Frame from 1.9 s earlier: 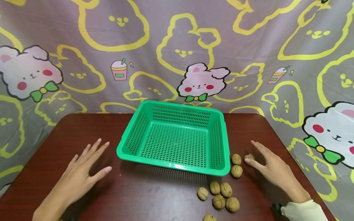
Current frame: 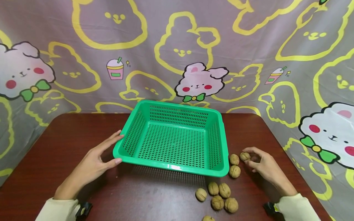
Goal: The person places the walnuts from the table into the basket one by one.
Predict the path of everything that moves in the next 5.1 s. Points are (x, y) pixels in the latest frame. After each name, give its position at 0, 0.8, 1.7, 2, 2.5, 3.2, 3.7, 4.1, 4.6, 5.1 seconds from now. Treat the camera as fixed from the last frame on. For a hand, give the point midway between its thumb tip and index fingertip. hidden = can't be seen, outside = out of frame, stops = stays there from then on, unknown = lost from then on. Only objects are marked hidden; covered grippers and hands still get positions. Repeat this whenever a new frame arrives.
brown walnut: (245, 157) (243, 142) (187, 118) (165, 121) (148, 139) (144, 148) (142, 150) stops
right hand: (244, 158) (242, 142) (187, 118) (165, 121) (146, 139) (142, 148) (140, 149) (145, 137) (195, 129) (241, 141)

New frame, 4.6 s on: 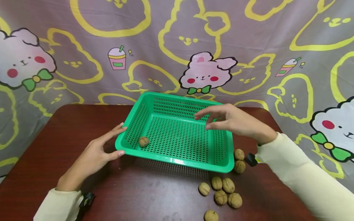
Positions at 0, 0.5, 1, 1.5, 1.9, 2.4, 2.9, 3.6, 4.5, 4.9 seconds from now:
brown walnut: (239, 155) (239, 155) (239, 155) (240, 155) (239, 154) (242, 150) (244, 136) (200, 113) (155, 119) (150, 128)
right hand: (200, 123) (248, 137) (248, 147) (241, 152) (238, 155) (241, 150) (244, 134) (199, 112) (152, 118) (146, 128)

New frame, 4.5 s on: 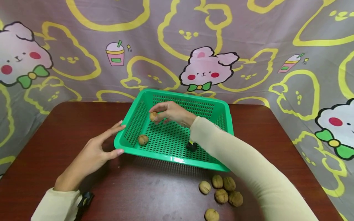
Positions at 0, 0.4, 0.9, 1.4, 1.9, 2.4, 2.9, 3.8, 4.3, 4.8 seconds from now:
brown walnut: (154, 117) (150, 126) stops
brown walnut: (241, 165) (241, 165) (241, 165) (241, 165) (241, 165) (241, 165) (241, 165) (241, 165) (242, 165) (249, 148)
right hand: (151, 115) (145, 126) (145, 128) (152, 119) (192, 114) (240, 136) (248, 156) (240, 163) (239, 163) (247, 146)

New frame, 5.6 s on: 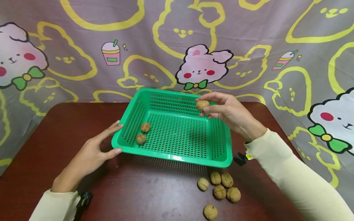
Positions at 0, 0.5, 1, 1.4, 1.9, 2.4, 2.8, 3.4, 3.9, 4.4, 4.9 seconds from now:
brown walnut: (202, 105) (165, 105) (154, 113) (151, 116) stops
right hand: (200, 104) (163, 103) (151, 111) (148, 115) (149, 113) (165, 107) (206, 124) (250, 168) (233, 176) (228, 178) (233, 176)

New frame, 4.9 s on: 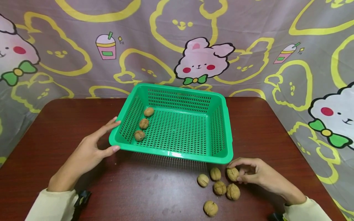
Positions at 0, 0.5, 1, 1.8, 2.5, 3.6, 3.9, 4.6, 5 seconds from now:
brown walnut: (233, 174) (246, 147) (222, 123) (163, 113) (155, 133) stops
right hand: (234, 173) (247, 145) (223, 120) (161, 112) (153, 133) (172, 120) (205, 130) (245, 177) (238, 190)

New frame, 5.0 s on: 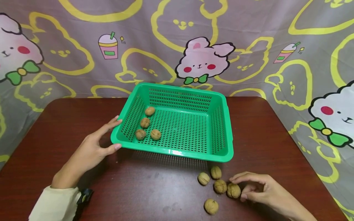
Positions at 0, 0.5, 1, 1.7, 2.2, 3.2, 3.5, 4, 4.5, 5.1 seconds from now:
brown walnut: (233, 190) (233, 190) (238, 184) (202, 127) (175, 102) (155, 123) stops
right hand: (238, 188) (234, 191) (239, 182) (202, 125) (174, 100) (157, 120) (157, 120) (155, 121) (163, 118) (201, 127)

